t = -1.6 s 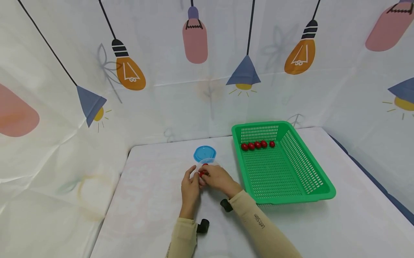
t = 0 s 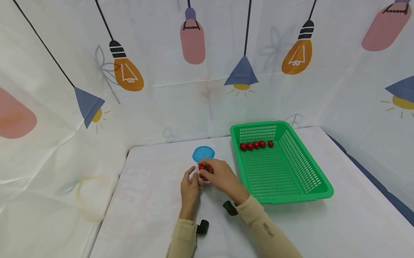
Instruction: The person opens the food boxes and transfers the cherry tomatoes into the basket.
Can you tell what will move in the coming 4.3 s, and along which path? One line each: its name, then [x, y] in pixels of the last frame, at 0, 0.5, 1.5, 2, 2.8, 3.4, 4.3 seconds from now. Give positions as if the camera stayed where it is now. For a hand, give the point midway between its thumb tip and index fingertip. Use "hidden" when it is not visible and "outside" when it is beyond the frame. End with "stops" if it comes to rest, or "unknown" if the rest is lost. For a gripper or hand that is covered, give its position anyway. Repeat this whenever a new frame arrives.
red cherry tomato: [201, 168] [208, 156] [243, 132] [254, 131] [266, 135] [267, 139] hidden
right hand: [199, 169] [207, 158] [243, 134] [254, 132] [268, 136] [269, 140] [270, 140]

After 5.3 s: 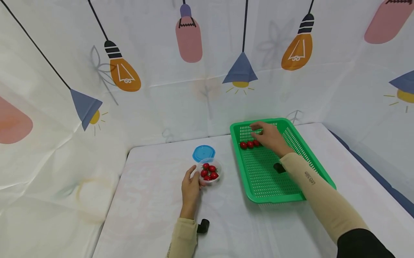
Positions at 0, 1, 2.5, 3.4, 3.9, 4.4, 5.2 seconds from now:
right hand: [253, 130] [223, 138] [205, 155] [198, 165] [202, 164] [204, 166] [205, 169]

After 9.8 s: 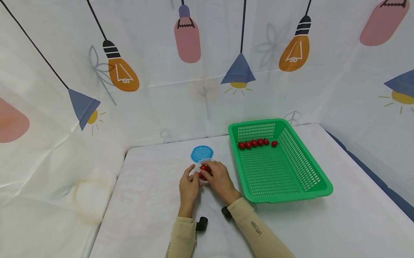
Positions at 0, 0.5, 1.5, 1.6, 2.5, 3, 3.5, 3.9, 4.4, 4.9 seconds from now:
red cherry tomato: [204, 168] [204, 168] [208, 156] [211, 152] [234, 127] [239, 125] hidden hidden hidden [244, 153]
right hand: [201, 169] [201, 169] [205, 158] [208, 154] [233, 127] [239, 125] [242, 134] [243, 146] [245, 151] [245, 155]

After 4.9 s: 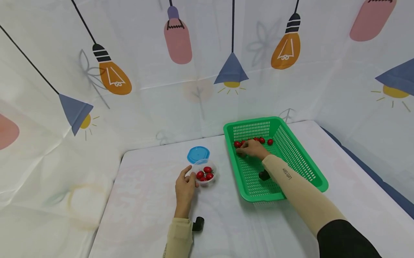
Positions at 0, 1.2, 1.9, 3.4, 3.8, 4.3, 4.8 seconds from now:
right hand: [241, 154] [240, 149] [233, 132] [200, 149] [193, 163] [197, 173] [198, 181]

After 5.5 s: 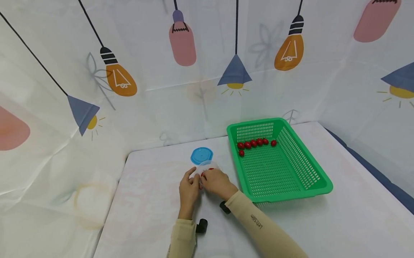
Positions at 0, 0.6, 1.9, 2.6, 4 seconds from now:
red cherry tomato: [203, 176] [203, 177] [204, 173] [204, 169] [209, 150]
right hand: [204, 183] [201, 182] [201, 178] [201, 172] [206, 152]

